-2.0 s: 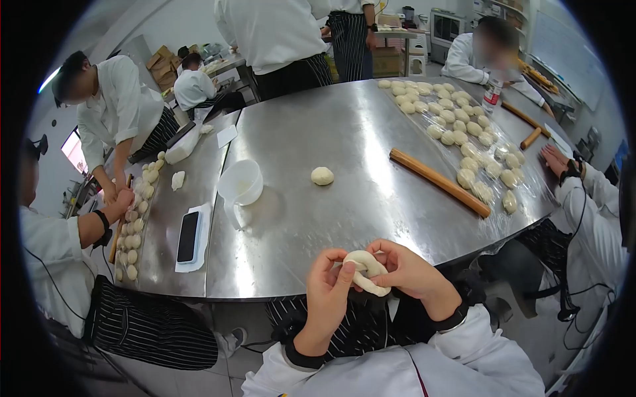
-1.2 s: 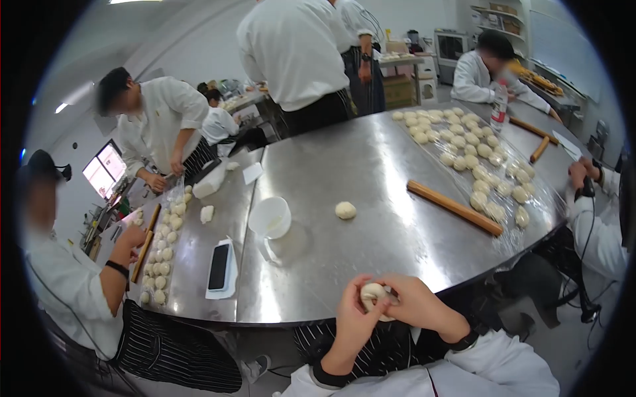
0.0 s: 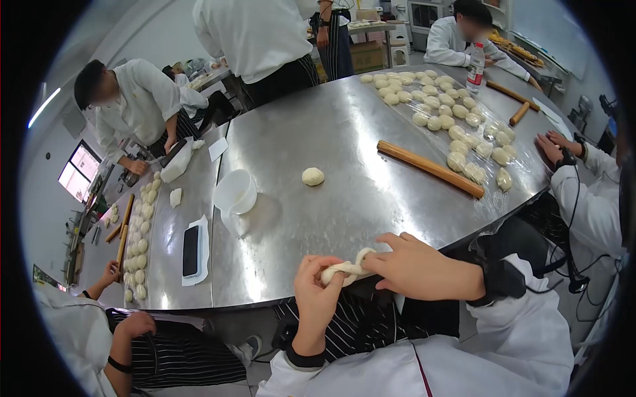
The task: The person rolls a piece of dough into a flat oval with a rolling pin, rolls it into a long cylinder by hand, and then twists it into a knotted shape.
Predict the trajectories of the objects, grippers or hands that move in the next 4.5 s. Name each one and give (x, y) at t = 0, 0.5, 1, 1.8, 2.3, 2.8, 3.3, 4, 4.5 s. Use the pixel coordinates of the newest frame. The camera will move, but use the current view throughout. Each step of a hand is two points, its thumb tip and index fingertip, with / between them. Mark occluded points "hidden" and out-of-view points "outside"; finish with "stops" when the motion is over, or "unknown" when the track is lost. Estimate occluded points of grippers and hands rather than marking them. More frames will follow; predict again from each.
knotted dough piece: (348, 269) (350, 277) (346, 276) (350, 276) (362, 277) (358, 278) (356, 280) (335, 248) (352, 250)
left hand: (341, 272)/(340, 259) (348, 276)/(357, 264) (331, 271)/(348, 259) (345, 276)/(340, 268) (355, 274)/(351, 263) (350, 276)/(341, 259) (360, 281)/(342, 252) (327, 249)/(319, 231) (348, 260)/(336, 247)
right hand: (380, 286)/(373, 268) (366, 281)/(352, 282) (359, 273)/(349, 263) (348, 284)/(346, 257) (356, 268)/(355, 252) (361, 263)/(352, 258) (357, 280)/(338, 261) (349, 254)/(341, 232) (355, 241)/(349, 226)

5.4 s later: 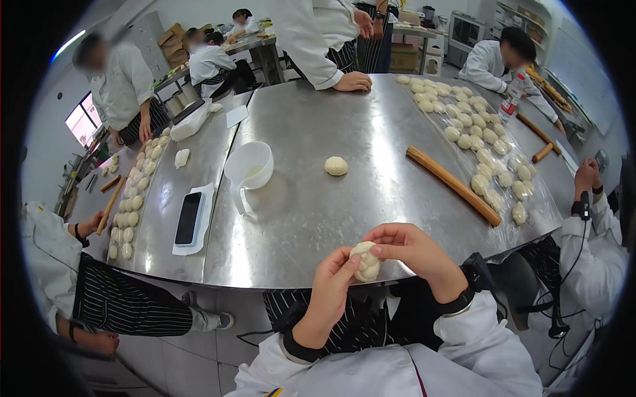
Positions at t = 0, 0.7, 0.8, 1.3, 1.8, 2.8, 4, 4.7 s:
knotted dough piece: (365, 261) (358, 237) (355, 237) (358, 232) (360, 234) (364, 238) (363, 241) hidden
left hand: (354, 254)/(364, 251) (351, 260)/(357, 243) (350, 263)/(354, 244) (371, 280)/(369, 242) (378, 264)/(366, 221) (372, 279)/(361, 236) (344, 261)/(334, 237) (324, 268)/(320, 253)
right hand: (372, 248)/(363, 243) (368, 227)/(365, 214) (363, 247)/(357, 224) (390, 231)/(382, 197) (422, 225)/(401, 209) (439, 225)/(413, 215) (366, 243)/(377, 222) (379, 258)/(384, 249)

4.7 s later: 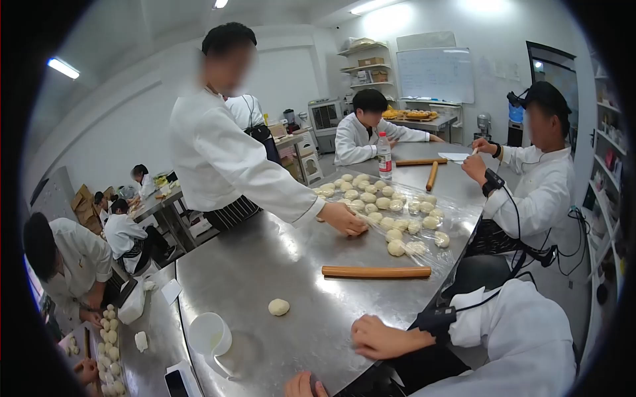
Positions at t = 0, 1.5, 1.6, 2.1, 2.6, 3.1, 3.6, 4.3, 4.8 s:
knotted dough piece: hidden (349, 315) (360, 307) hidden hidden hidden hidden hidden hidden
dimpled dough ball: hidden (321, 215) (321, 215) (321, 215) (321, 215) (321, 215) (309, 229) (285, 260) (317, 342)
right hand: (356, 351)/(355, 343) (354, 327)/(349, 315) (358, 319)/(352, 305) (357, 237)/(354, 232) (368, 237)/(365, 232) (352, 227)/(351, 223) unknown

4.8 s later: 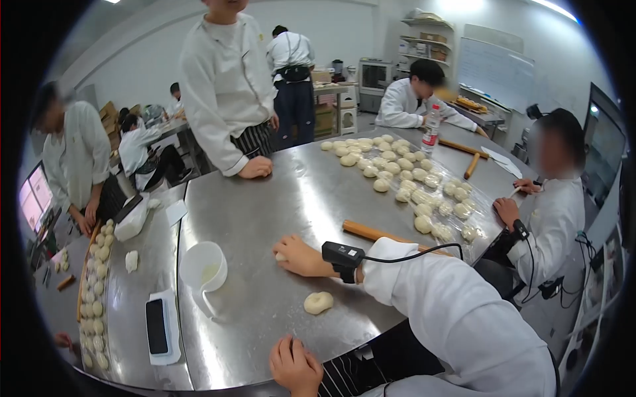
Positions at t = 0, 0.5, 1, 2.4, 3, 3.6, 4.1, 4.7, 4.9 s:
smooth round dough ball: (281, 257) (397, 187) hidden hidden hidden hidden (204, 280) (298, 251) (298, 251)
right hand: (281, 264)/(276, 253) (387, 191)/(387, 194) (349, 284)/(348, 278) (307, 345)/(304, 335) (318, 295)/(320, 290) (296, 253)/(299, 247) (186, 280)/(204, 281) (308, 308)/(300, 305) (315, 358)/(297, 336)

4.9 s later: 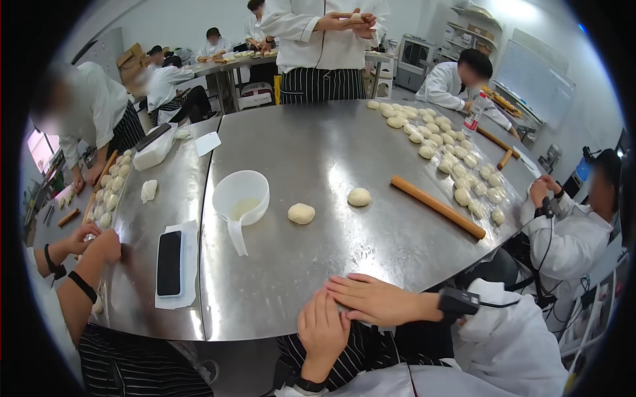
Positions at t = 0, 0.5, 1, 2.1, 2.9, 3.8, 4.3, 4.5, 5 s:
smooth round dough ball: (359, 197) (359, 197) (359, 197) (359, 197) (359, 197) (359, 197) (350, 185) (378, 192) (388, 220)
left hand: (340, 313)/(330, 295) (313, 318)/(296, 299) (305, 338)/(290, 323) (380, 267)/(349, 238) (381, 294)/(354, 269) (434, 285)/(402, 250) (393, 321)/(376, 293) (386, 323)/(375, 295) (381, 324)/(374, 295)
right hand: (354, 310)/(337, 284) (365, 283)/(356, 250) (337, 267)/(339, 230) (337, 195)/(357, 169) (318, 214)/(313, 193) (364, 212)/(368, 186) (343, 199)/(335, 182) (363, 205)/(354, 191) (374, 234)/(367, 225)

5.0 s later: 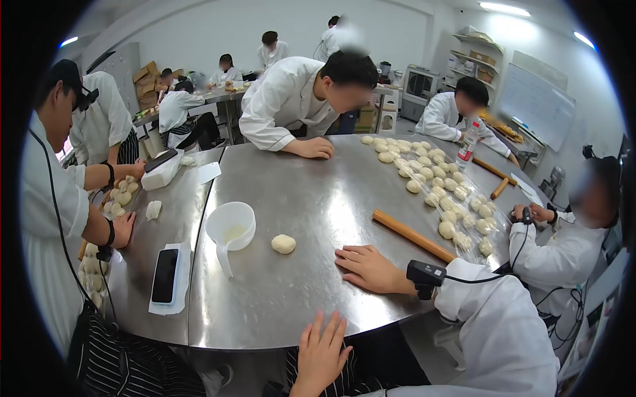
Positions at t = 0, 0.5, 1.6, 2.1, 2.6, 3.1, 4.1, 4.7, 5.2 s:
smooth round dough ball: (353, 254) (360, 280) (346, 275) (354, 273) (361, 272) (368, 270) (371, 267) (373, 267) hidden
long wooden rolling pin: (417, 238) (417, 238) (417, 238) (417, 238) (417, 238) (417, 238) (417, 238) (422, 241) (433, 250)
left hand: (350, 349)/(343, 322) (346, 351)/(341, 327) (349, 379)/(346, 350) (310, 315)/(310, 311) (309, 312)/(310, 310) (310, 314)/(309, 310) (307, 311)/(307, 310) (306, 312)/(306, 304) (381, 267)/(380, 245)
right hand: (346, 266)/(341, 257) (352, 292)/(347, 278) (339, 282)/(339, 266) (337, 281)/(339, 274) (366, 258)/(367, 252) (336, 259)/(330, 237) (329, 244)/(323, 215) (419, 243)/(419, 234) (440, 261)/(442, 256)

